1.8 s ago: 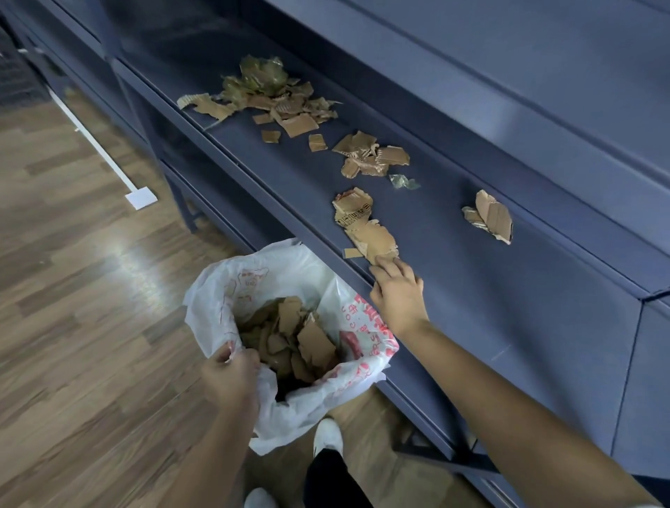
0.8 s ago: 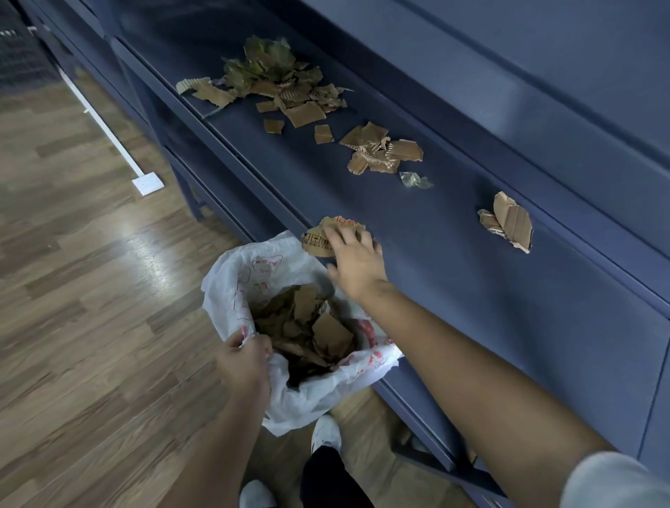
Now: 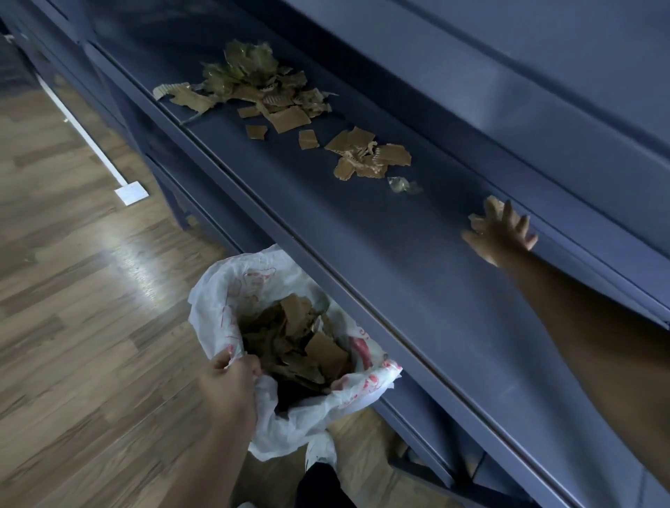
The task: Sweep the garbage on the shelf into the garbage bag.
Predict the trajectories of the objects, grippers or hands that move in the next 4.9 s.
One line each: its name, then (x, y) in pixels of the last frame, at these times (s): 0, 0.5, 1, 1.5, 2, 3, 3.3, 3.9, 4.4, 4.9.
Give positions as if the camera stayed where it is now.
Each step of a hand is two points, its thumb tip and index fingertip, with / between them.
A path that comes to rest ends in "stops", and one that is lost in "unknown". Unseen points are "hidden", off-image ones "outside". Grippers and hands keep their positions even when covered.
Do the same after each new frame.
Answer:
white plastic garbage bag with red print: (291, 348) (290, 349) (249, 350) (221, 296) (207, 274) (204, 279) (198, 275) (160, 254) (160, 214) (143, 193)
large rounded cardboard scrap: (498, 222) (381, 252) (234, 333) (197, 265) (182, 241) hidden hidden hidden hidden hidden
small bunch of cardboard scraps: (365, 155) (365, 155) (365, 155) (358, 150) (350, 161) (247, 214) (223, 241) (153, 238) (146, 196) (131, 174)
heap of torn cardboard pieces: (290, 111) (290, 111) (290, 111) (290, 111) (290, 111) (290, 111) (290, 111) (290, 111) (291, 113) (273, 132)
left hand: (252, 364)/(253, 357) (252, 367)/(248, 365) (209, 367)/(206, 359) (169, 299)/(164, 296) (160, 274)/(161, 262) (171, 275)/(170, 266) (164, 272)/(164, 261) (123, 255)/(122, 241) (110, 215)/(108, 210) (105, 191)/(105, 192)
right hand: (464, 232)/(484, 209) (347, 298)/(353, 259) (292, 307)/(291, 274) (349, 165)/(375, 146) (331, 172)/(344, 156) (269, 242)/(244, 207) (232, 267)/(213, 247) (204, 214)/(209, 183) (257, 107)/(290, 86) (232, 131)/(259, 121)

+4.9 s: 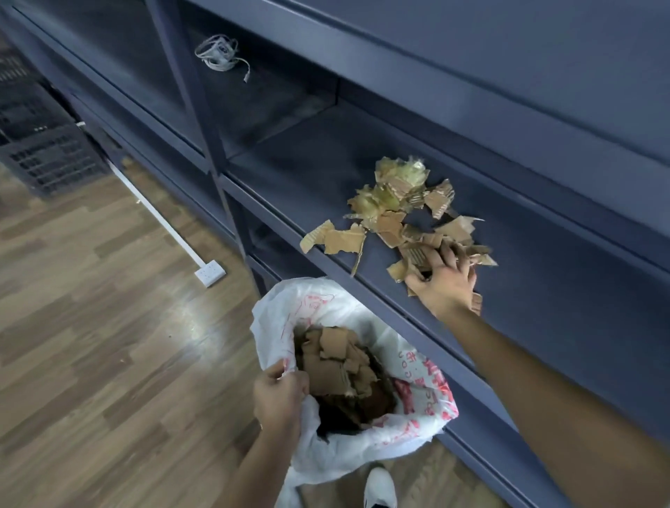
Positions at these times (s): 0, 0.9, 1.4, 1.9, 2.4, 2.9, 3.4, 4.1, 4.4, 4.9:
white plastic garbage bag with red print: (348, 379) (347, 384) (318, 362) (301, 341) (307, 349) (309, 357) (320, 344) (317, 330) (314, 331) (320, 324)
heap of torn cardboard pieces: (442, 260) (353, 334) (317, 342) (300, 326) (308, 331) hidden hidden hidden hidden hidden
crumpled yellowish tape with cardboard bits: (382, 199) (382, 199) (382, 199) (380, 208) (360, 232) (313, 300) (311, 310) (310, 297) (300, 301) (314, 296)
bunch of small corrugated cardboard bits: (439, 197) (439, 197) (439, 197) (439, 197) (439, 197) (439, 197) (393, 204) (365, 219) (312, 249) (329, 256)
left hand: (305, 382)/(308, 384) (302, 381)/(302, 378) (269, 363)/(269, 358) (251, 343)/(248, 341) (267, 346)/(273, 338) (269, 353)/(270, 350) (273, 341)/(272, 343) (274, 322)/(275, 319) (277, 322)/(278, 317) (281, 307)/(283, 300)
right hand: (406, 270)/(423, 247) (327, 353)/(336, 349) (336, 228)/(362, 190) (340, 240)/(350, 223) (336, 279)/(334, 269) (298, 334)/(314, 318) (361, 235)/(374, 214) (354, 228)/(366, 200) (315, 314)/(304, 274) (378, 192)/(398, 170)

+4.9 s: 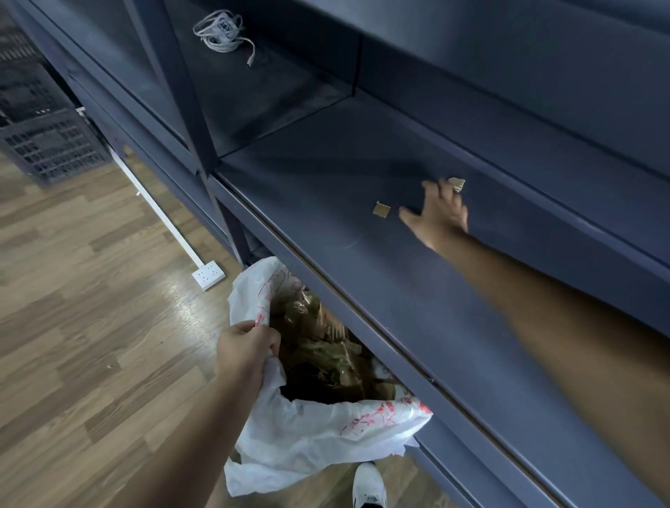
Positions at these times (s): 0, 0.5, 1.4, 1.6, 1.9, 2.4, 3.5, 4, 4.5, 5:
white plastic garbage bag with red print: (319, 377) (314, 377) (265, 412) (252, 437) (244, 472) outside hidden hidden hidden outside
crumpled yellowish tape with cardboard bits: (314, 335) (308, 336) (255, 360) (245, 396) (240, 434) outside hidden hidden hidden outside
bunch of small corrugated cardboard bits: (333, 325) (320, 318) (246, 383) (234, 415) (230, 456) outside hidden hidden hidden hidden
tiny ridged cardboard bit: (456, 184) (408, 185) hidden hidden hidden hidden hidden hidden hidden hidden
left hand: (271, 352)/(275, 342) (262, 360)/(259, 353) (211, 415)/(217, 400) (199, 442)/(190, 445) (184, 495)/(183, 495) outside unknown
right hand: (401, 207)/(427, 179) (376, 200)/(389, 178) (298, 377)/(294, 372) (303, 396)/(288, 385) (304, 431)/(300, 420) (362, 466)/(374, 489) unknown

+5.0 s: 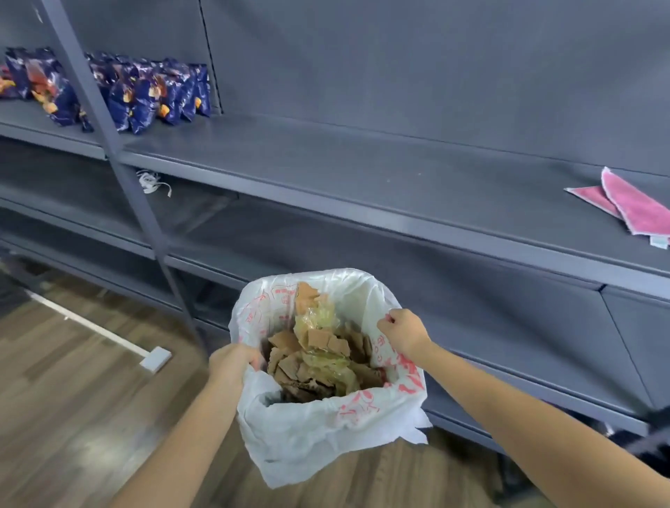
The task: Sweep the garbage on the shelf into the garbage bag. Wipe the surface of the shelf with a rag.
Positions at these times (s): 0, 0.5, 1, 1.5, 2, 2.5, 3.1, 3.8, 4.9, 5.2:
white plastic garbage bag with red print: (327, 369) (295, 438) (292, 471) (295, 475) (295, 484) (290, 479) (283, 472) (283, 472) hidden hidden
pink rag: (630, 205) (630, 205) (630, 205) (630, 205) (630, 205) (630, 205) (630, 205) (630, 205) (630, 205) (646, 207)
crumpled yellowish tape with cardboard bits: (320, 337) (289, 419) (294, 468) (298, 473) (296, 480) (291, 474) (284, 474) (284, 474) hidden hidden
left hand: (252, 367)/(253, 364) (248, 473)/(248, 463) outside outside outside outside (245, 460)/(224, 465) (211, 246)/(191, 230) (534, 182)/(515, 175) (529, 199)/(509, 187)
right hand: (385, 324)/(394, 331) (345, 392)/(353, 401) (324, 429)/(331, 432) (323, 439)/(329, 442) (320, 444)/(328, 447) (316, 441)/(323, 444) (268, 428)/(263, 407) (238, 231)/(238, 200) (611, 213)/(616, 205) (610, 213)/(614, 207)

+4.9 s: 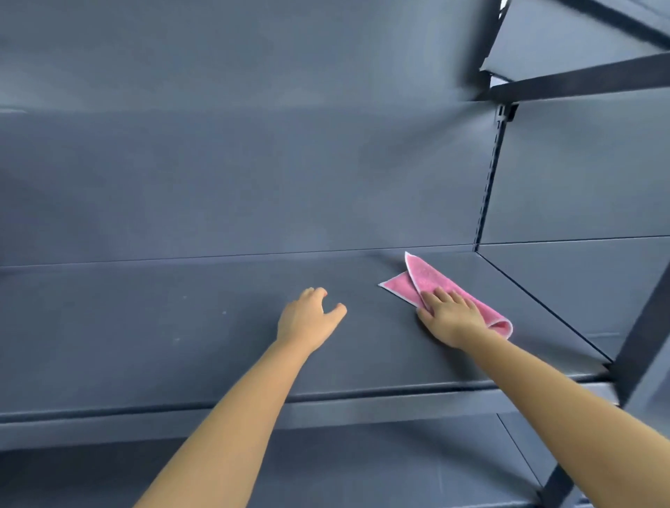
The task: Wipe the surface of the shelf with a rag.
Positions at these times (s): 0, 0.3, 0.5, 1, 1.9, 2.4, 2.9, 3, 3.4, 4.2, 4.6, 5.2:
pink rag: (445, 295) (441, 297) (425, 293) (420, 318) (450, 344) (492, 316) (417, 338) (451, 349) (504, 311) (360, 315) (428, 306) (357, 357)
left hand: (337, 301)/(323, 291) (344, 313)/(326, 299) (345, 314)/(327, 301) (346, 315)/(327, 298) (342, 316)/(325, 299) (344, 315)/(321, 294) (343, 317)/(318, 295) (343, 317)/(318, 294) (344, 315)/(318, 291) (342, 303)/(313, 280) (281, 304)/(256, 287) (278, 301)/(251, 290)
right hand: (418, 307)/(422, 293) (417, 308)/(421, 295) (413, 305)/(416, 306) (455, 278)/(439, 279) (406, 330)/(414, 303) (445, 300)/(456, 282) (377, 326)/(387, 300) (408, 334)/(414, 306) (458, 295)/(470, 279) (323, 307)/(329, 285) (389, 294)/(399, 278) (311, 343)/(320, 312)

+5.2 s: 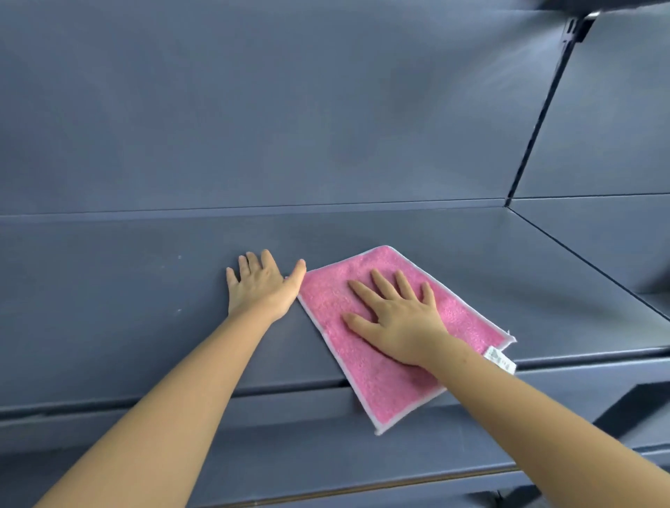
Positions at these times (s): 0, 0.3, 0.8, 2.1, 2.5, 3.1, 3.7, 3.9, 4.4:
pink rag: (398, 329) (471, 311) (361, 285) (304, 238) (261, 272) (337, 310) (277, 296) (271, 254) (186, 278)
left hand: (297, 262)/(260, 249) (300, 265)/(264, 255) (295, 266)/(262, 249) (285, 253)/(258, 242) (235, 248)/(215, 246) (146, 263)/(126, 256) (141, 263)/(124, 256) (143, 264)/(124, 254) (123, 263)/(130, 253)
right hand: (343, 313)/(348, 276) (417, 294)/(427, 264) (314, 274)/(322, 247) (264, 235)/(275, 216) (220, 276)/(225, 241) (286, 287)/(315, 262) (230, 281)/(257, 254) (226, 245)/(251, 226) (135, 273)/(157, 246)

